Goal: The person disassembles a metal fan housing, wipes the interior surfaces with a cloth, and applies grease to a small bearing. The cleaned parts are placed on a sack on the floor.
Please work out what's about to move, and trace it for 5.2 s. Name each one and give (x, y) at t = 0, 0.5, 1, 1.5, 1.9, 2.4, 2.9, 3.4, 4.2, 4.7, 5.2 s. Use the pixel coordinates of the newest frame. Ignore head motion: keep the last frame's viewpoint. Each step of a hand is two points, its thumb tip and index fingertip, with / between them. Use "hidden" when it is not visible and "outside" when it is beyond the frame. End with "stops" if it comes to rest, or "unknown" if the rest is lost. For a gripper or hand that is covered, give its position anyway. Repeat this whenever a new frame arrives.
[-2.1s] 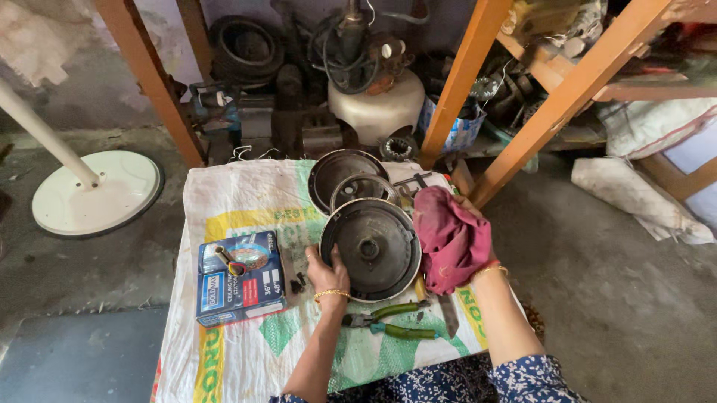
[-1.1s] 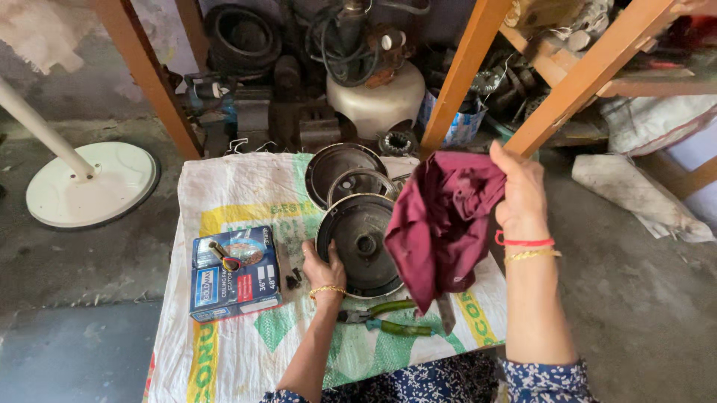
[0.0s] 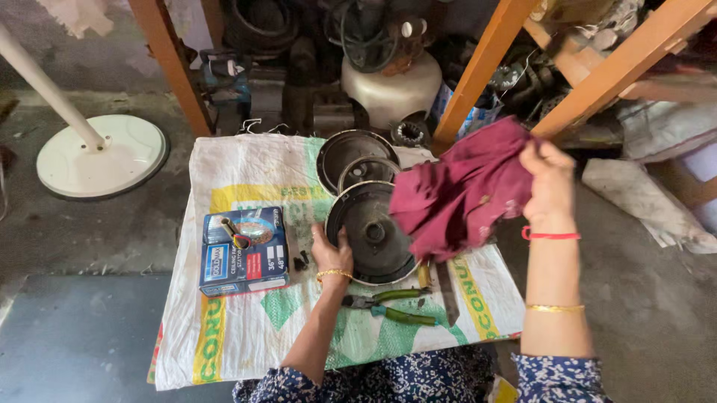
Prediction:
maroon cloth: (462, 193) (532, 178) (467, 205) (420, 204) (427, 208) (420, 218) (433, 218) (476, 220) (438, 240) (441, 241) (456, 255)
round fan housing cover with dark interior and pale exterior: (374, 233) (380, 238) (373, 236) (372, 244) (374, 240) (378, 247) (375, 244) (382, 241) (370, 246) (372, 244) (386, 246)
left hand: (344, 231)/(330, 226) (364, 213)/(355, 202) (343, 234)/(333, 228) (343, 242)/(337, 232) (345, 235)/(334, 225) (347, 244)/(336, 223) (347, 238)/(336, 227) (349, 237)/(340, 228) (332, 228)/(336, 229) (335, 228)/(338, 235) (341, 227)/(344, 235)
right hand: (523, 144)/(518, 138) (612, 132)/(630, 100) (476, 160)/(518, 116) (358, 236)/(339, 223) (379, 212)/(369, 195) (359, 231)/(346, 216) (382, 214)/(370, 197) (505, 196)/(495, 186) (379, 264)/(371, 258) (362, 240)/(365, 234) (404, 224)/(411, 228)

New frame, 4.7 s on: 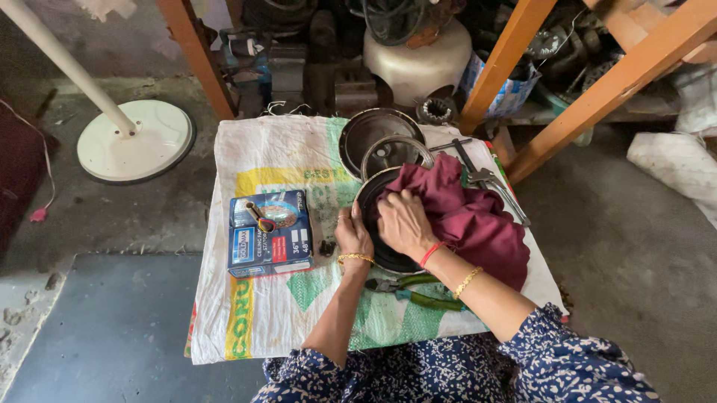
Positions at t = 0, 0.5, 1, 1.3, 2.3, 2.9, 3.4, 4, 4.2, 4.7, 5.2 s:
maroon cloth: (465, 218) (478, 233) (471, 233) (463, 228) (473, 231) (488, 242) (469, 224) (478, 246) (466, 262) (461, 250) (491, 248)
round fan housing cover with dark interior and pale exterior: (392, 222) (407, 224) (405, 230) (399, 220) (408, 225) (386, 218) (381, 213) (390, 213) stops
left hand: (354, 205)/(358, 212) (361, 204)/(363, 212) (361, 206)/(363, 215) (359, 205)/(362, 216) (385, 196)/(368, 200) (340, 205)/(346, 217) (345, 204)/(347, 214) (345, 204)/(346, 207) stops
right hand: (382, 217)/(386, 212) (426, 201)/(433, 206) (394, 205)/(392, 199) (389, 247)/(383, 237) (463, 172)/(471, 148) (453, 196)/(467, 184) (393, 209)/(382, 191) (414, 241)/(401, 238) (417, 226)/(401, 222) (393, 256)/(379, 246) (480, 197)/(467, 189)

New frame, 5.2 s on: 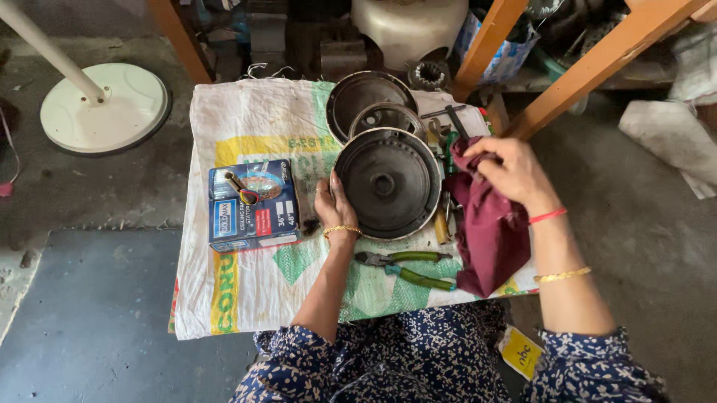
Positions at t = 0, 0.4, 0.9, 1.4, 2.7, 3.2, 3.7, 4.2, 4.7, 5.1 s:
maroon cloth: (488, 222) (487, 203) (487, 203) (487, 203) (487, 203) (487, 203) (487, 203) (480, 232) (479, 215) (479, 226)
tiny dark piece: hidden hidden hidden (433, 144) (326, 138) (275, 152) (268, 158) hidden hidden hidden
left hand: (334, 174)/(341, 175) (334, 173)/(340, 175) (339, 170)/(340, 179) (342, 175)/(336, 178) (349, 174)/(337, 175) (354, 178)/(342, 182) (353, 176)/(343, 184) (355, 181)/(343, 180) (346, 177)/(337, 180) (344, 178)/(337, 185)
right hand: (478, 167)/(465, 159) (407, 207)/(408, 196) (399, 210)/(396, 203) (443, 148)/(441, 139) (329, 143)/(331, 138) (281, 151)/(277, 148) (289, 138)/(286, 134) (454, 196)/(473, 158) (421, 184)/(420, 140) (419, 215)/(441, 197)

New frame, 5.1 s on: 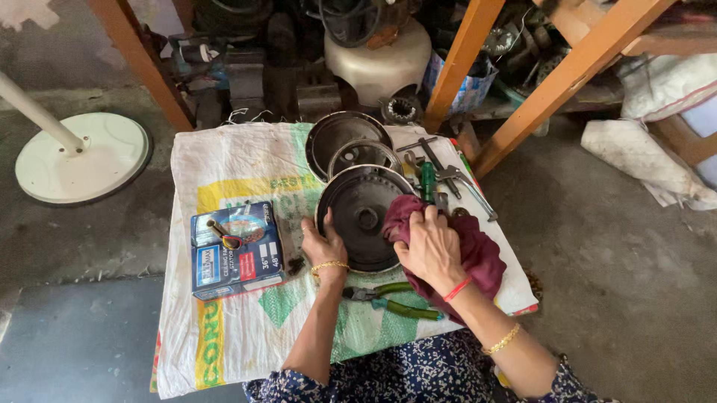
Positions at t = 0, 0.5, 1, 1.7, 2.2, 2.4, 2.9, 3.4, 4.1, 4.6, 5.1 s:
maroon cloth: (457, 252) (454, 251) (459, 251) (462, 259) (442, 248) (440, 244) (453, 254) (432, 244) (439, 273) (479, 247) (465, 274)
right hand: (400, 244)/(421, 226) (391, 223)/(406, 201) (446, 194)/(446, 172) (407, 237)/(417, 235) (398, 178)/(402, 169) (387, 180)/(393, 173) (399, 201)/(409, 192) (383, 180)/(390, 169) (411, 225)/(420, 223) (469, 202)/(471, 199) (420, 244)/(418, 244)

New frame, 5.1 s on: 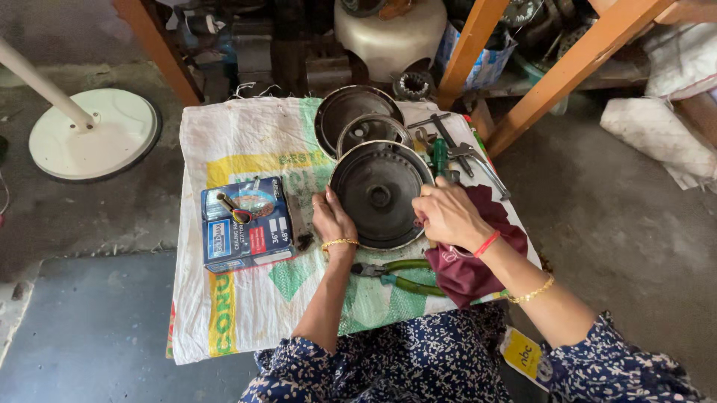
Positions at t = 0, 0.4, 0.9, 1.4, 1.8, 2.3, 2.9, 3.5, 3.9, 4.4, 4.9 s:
maroon cloth: (476, 249) (458, 237) (422, 218) (435, 217) (462, 226) (466, 215) (489, 233) (470, 228) (469, 226) (467, 228) (468, 221)
round fan housing cover with dark interior and pale exterior: (380, 196) (381, 191) (373, 198) (383, 189) (387, 208) (389, 207) (390, 209) (387, 206) (384, 208) (386, 208) (382, 192)
left hand: (328, 189)/(330, 195) (324, 190)/(329, 196) (325, 193)/(328, 191) (327, 196)/(339, 193) (346, 190)/(343, 184) (338, 193)/(341, 188) (402, 274)/(389, 244) (437, 247)/(425, 239) (418, 251)/(415, 245) (425, 220)/(420, 220) (374, 146)/(372, 165)
right hand: (431, 219)/(428, 219) (379, 241)/(368, 225) (389, 163)/(381, 145) (366, 234)/(343, 212) (413, 248)/(409, 247) (391, 212)/(379, 194) (456, 191)/(449, 179) (471, 187)/(471, 171) (473, 188)/(472, 184) (478, 188)/(472, 182) (476, 185)/(471, 173)

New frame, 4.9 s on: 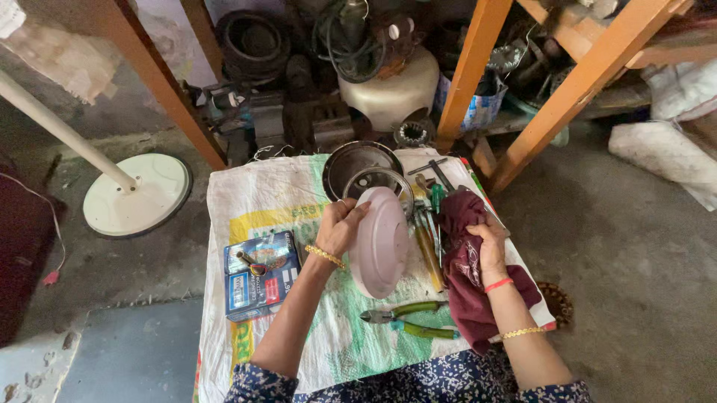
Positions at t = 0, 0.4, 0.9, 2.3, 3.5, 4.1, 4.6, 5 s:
maroon cloth: (470, 263) (444, 247) (429, 264) (420, 249) (424, 272) (439, 271) (473, 290) (485, 269)
round fan housing cover with dark interior and pale exterior: (379, 242) (388, 251) (391, 248) (356, 263) (359, 254) (389, 255) (390, 303) (366, 283)
left hand: (368, 202)/(368, 218) (380, 206)/(383, 213) (383, 227)/(386, 226) (352, 224)/(333, 208) (352, 225)/(343, 202) (392, 245)/(374, 223) (370, 252)/(371, 240) (341, 266)/(349, 264)
right hand: (474, 228)/(469, 217) (380, 198)/(383, 182) (411, 183)/(410, 194) (342, 200)/(347, 201) (366, 244)/(368, 216) (467, 199)/(459, 197) (454, 218)/(467, 204) (408, 288)/(416, 286)

